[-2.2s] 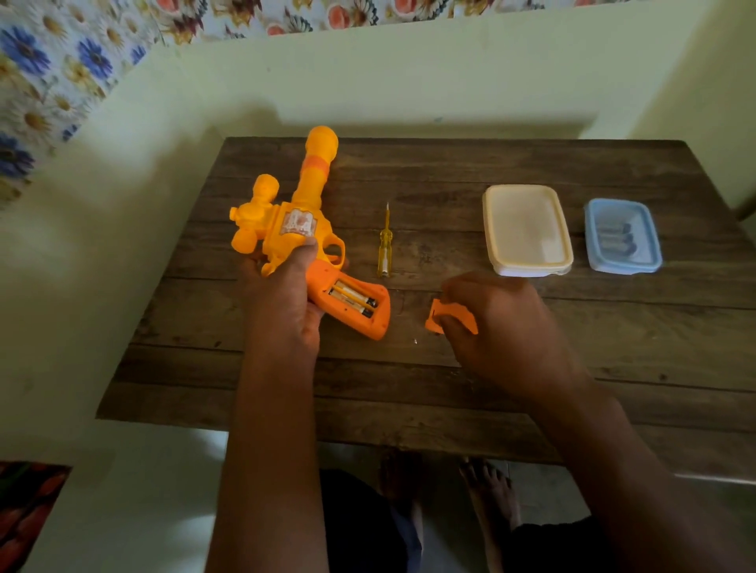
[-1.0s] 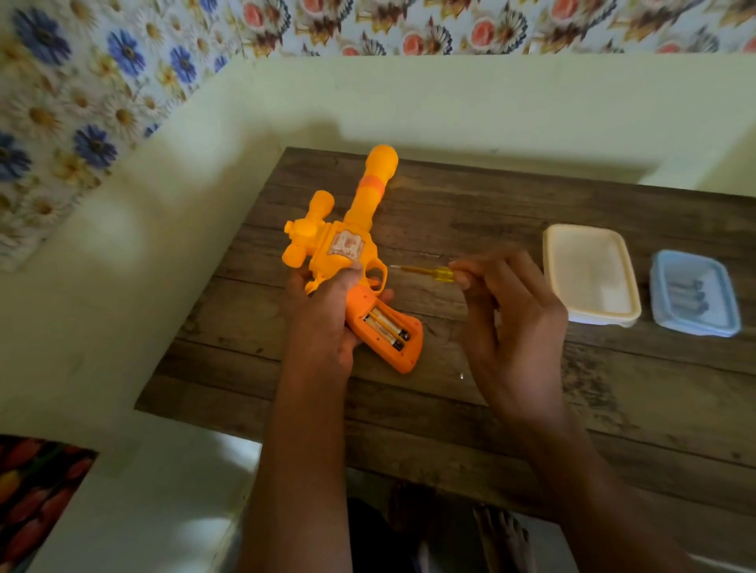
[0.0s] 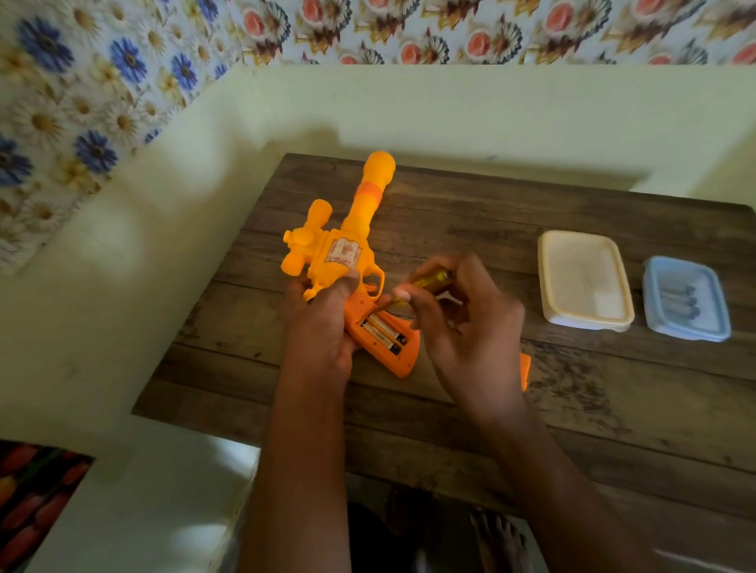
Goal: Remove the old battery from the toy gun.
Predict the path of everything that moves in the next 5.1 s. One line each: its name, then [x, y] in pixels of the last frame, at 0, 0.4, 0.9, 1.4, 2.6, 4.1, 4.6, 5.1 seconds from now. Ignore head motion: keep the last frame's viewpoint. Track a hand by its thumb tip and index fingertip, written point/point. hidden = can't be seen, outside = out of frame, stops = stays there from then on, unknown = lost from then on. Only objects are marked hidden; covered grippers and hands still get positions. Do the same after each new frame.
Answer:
yellow screwdriver: [416, 287] [383, 254] [366, 243] [396, 286] [433, 262] [428, 303] [453, 295] [404, 297]
AA battery: [389, 330] [389, 330] [392, 326] hidden hidden [421, 281] stops
right hand: [408, 279]/[422, 275] [367, 243]/[373, 229] [342, 212]/[347, 205] [377, 293]/[370, 245] [419, 281]/[424, 257] [425, 318]/[428, 288] [457, 304]/[483, 277] [410, 329]/[395, 260]

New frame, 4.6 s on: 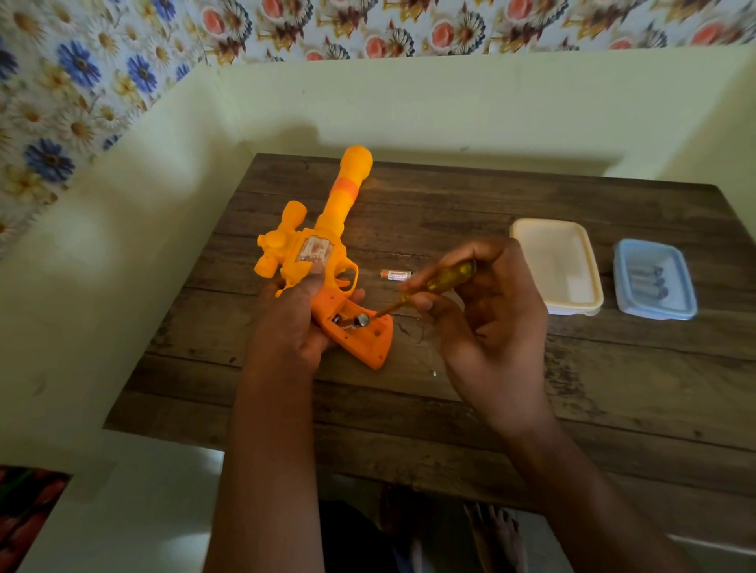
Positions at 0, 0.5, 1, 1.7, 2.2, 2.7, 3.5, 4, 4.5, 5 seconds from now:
orange and yellow toy gun: [313, 256] [316, 256] [308, 246] [299, 232] [268, 233] [265, 232] [321, 213] [350, 197] [373, 202] [305, 203]
yellow screwdriver: [428, 287] [380, 292] [402, 278] [400, 264] [363, 243] [391, 240] stops
AA battery: [353, 321] [363, 333] [389, 295] [392, 287] stops
left hand: [326, 266]/[316, 261] [324, 265]/[315, 255] [317, 246]/[291, 233] [307, 234]/[266, 219] [280, 233]/[246, 216] [274, 239]/[247, 223] [356, 227]/[312, 216] [389, 224]/[335, 180] [410, 232]/[364, 169] [326, 207]/[286, 191]
right hand: [424, 296]/[445, 268] [379, 324]/[359, 255] [393, 295]/[400, 276] [394, 277]/[402, 279] [364, 243]/[353, 233] [355, 229]/[333, 218] [398, 272]/[369, 284] [383, 288]/[351, 283] [382, 305]/[358, 289] [403, 292]/[394, 274]

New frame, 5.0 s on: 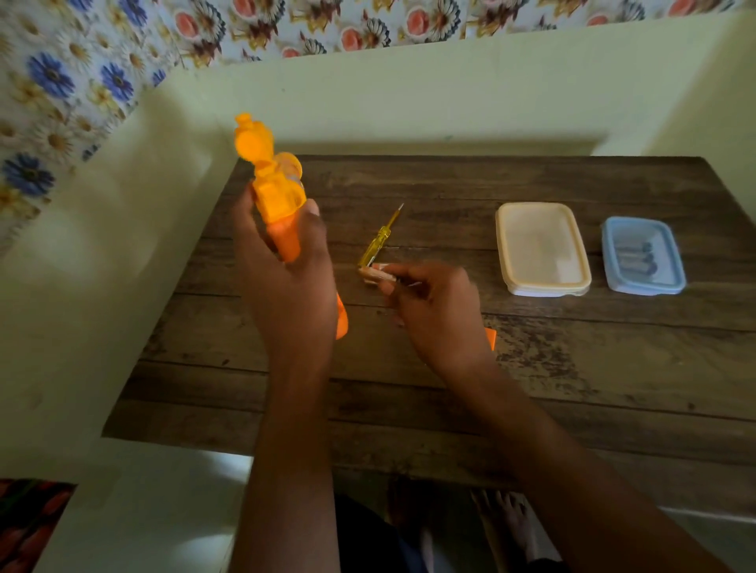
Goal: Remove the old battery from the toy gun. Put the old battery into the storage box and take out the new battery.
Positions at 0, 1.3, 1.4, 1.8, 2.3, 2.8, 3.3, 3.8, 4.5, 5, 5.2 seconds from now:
orange and yellow toy gun: [281, 201] [276, 278] [276, 284] stops
AA battery: [378, 274] [375, 298] stops
white plastic box: [542, 253] [542, 253] [542, 253] [542, 253] [522, 235] [484, 211] [436, 215] [432, 210] [456, 205] [505, 245] [516, 256]
translucent beige lid: [542, 246] [542, 246] [542, 246] [542, 246] [533, 224] [495, 189] [449, 194] [439, 192] [460, 180] [510, 213] [513, 218]
right hand: [389, 284]/[379, 266] [398, 290]/[398, 270] [419, 275]/[422, 260] [479, 276]/[508, 245] [490, 258]/[521, 222] [498, 216]/[507, 192] [470, 223]/[458, 213] [472, 241]/[474, 205] [545, 226]/[517, 197] [557, 223]/[551, 215] [564, 224]/[557, 213]

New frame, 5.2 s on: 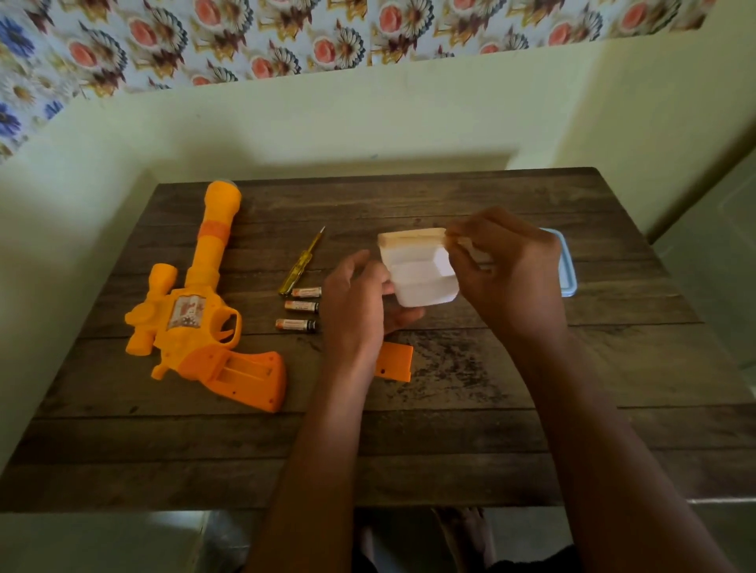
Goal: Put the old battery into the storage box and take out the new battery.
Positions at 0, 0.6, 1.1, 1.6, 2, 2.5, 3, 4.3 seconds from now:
AA battery: [307, 292] [307, 292] [307, 292] [307, 292] [307, 292] [329, 296] [353, 305] [350, 285]
AA battery: [301, 306] [301, 306] [301, 306] [301, 306] [301, 306] [322, 312] hidden hidden
white plastic box: [421, 274] [434, 276] [440, 280] [427, 289] [427, 289] [427, 289] [427, 289] [439, 281]
translucent beige lid: [416, 237] [429, 219] [409, 201] [366, 223] [358, 229] [367, 228] stops
left hand: [385, 266]/[385, 252] [410, 289]/[407, 292] [411, 272]/[414, 292] [315, 289]/[308, 257] [300, 333]/[317, 274] [317, 316]/[332, 270] [353, 306]/[348, 273] [355, 282]/[341, 276]
right hand: [461, 241]/[453, 231] [484, 232]/[469, 208] [456, 204]/[441, 200] [388, 233]/[375, 220] [376, 247]/[358, 247] [423, 286]/[430, 274] [441, 279]/[450, 265] [461, 294]/[467, 248]

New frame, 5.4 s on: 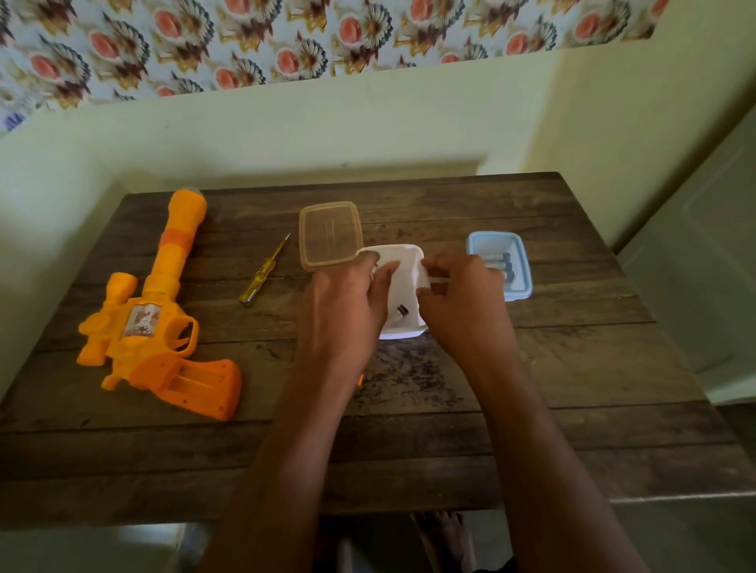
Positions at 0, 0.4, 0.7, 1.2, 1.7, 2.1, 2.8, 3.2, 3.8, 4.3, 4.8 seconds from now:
AA battery: [374, 271] [381, 273] [385, 275] [392, 278] [398, 312] [398, 312] [398, 312] [384, 308] [361, 303] [371, 322] [364, 339]
AA battery: hidden hidden hidden [418, 296] [418, 296] [418, 296] [418, 296] [401, 290] [375, 282] [386, 301] hidden
AA battery: [400, 312] [400, 312] [400, 312] [400, 312] [400, 312] [400, 312] [400, 312] [385, 312] [361, 313] [368, 335] [361, 350]
white plastic box: [393, 291] [397, 290] [401, 289] [398, 289] [397, 291] [406, 288] [398, 286] [375, 291] [353, 277] [371, 292] [359, 316]
translucent beige lid: [331, 235] [331, 235] [331, 235] [331, 235] [331, 235] [330, 254] [320, 237] [374, 285] [356, 270] [376, 287] [365, 312]
left hand: [392, 253]/[380, 254] [389, 230]/[372, 224] [387, 252]/[387, 248] [393, 282]/[393, 264] [355, 259]/[359, 244] [334, 276]/[321, 286] [347, 253]/[299, 242] [409, 322]/[342, 262] [312, 250]/[337, 262] [321, 246]/[362, 274] [306, 238]/[351, 298]
right hand: [429, 291]/[418, 267] [431, 294]/[420, 265] [429, 294]/[421, 261] [428, 287]/[423, 266] [435, 288]/[427, 270] [444, 286]/[439, 272] [432, 290]/[430, 277] [416, 258]/[411, 283] [385, 265]/[402, 247] [417, 228]/[409, 281] [387, 228]/[388, 285]

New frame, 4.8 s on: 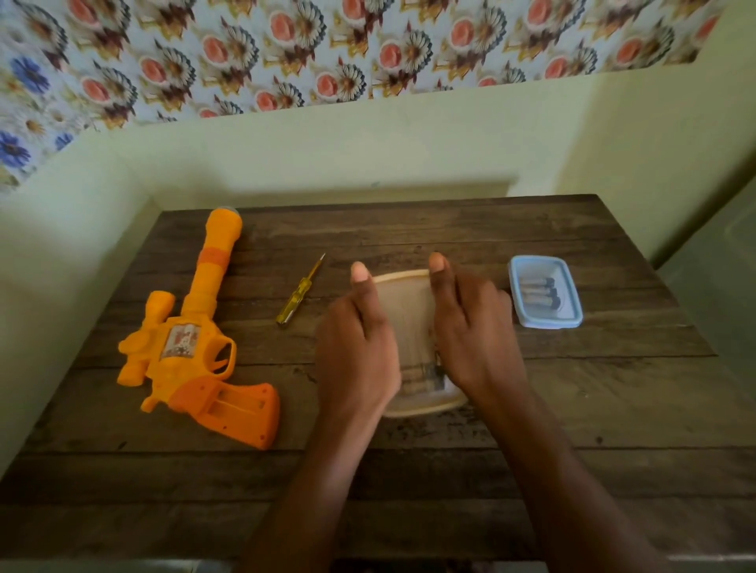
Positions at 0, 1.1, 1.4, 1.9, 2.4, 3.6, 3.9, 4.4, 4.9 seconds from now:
white plastic box: [410, 346] [428, 273] [418, 272] [426, 269] [421, 263] stops
translucent beige lid: [410, 340] [428, 267] [418, 266] [426, 263] [420, 258] stops
small box with blue lid: [545, 291] [545, 291] [545, 291] [542, 287] [475, 256] [337, 282] [348, 274] [352, 278] [353, 282]
left hand: [356, 264]/[398, 326] [424, 297]/[390, 264] [424, 293]/[388, 256] [413, 293]/[386, 255] [392, 270]/[396, 257] [295, 269]/[320, 266] [306, 263]/[351, 265] [312, 263]/[363, 267] [325, 274]/[366, 273]
right hand: [438, 255]/[437, 314] [451, 279]/[460, 266] [456, 272]/[449, 273] [507, 308]/[520, 273] [465, 277]/[483, 244] [368, 319]/[363, 285] [392, 306]/[374, 276] [395, 301]/[379, 276] [395, 304]/[377, 281]

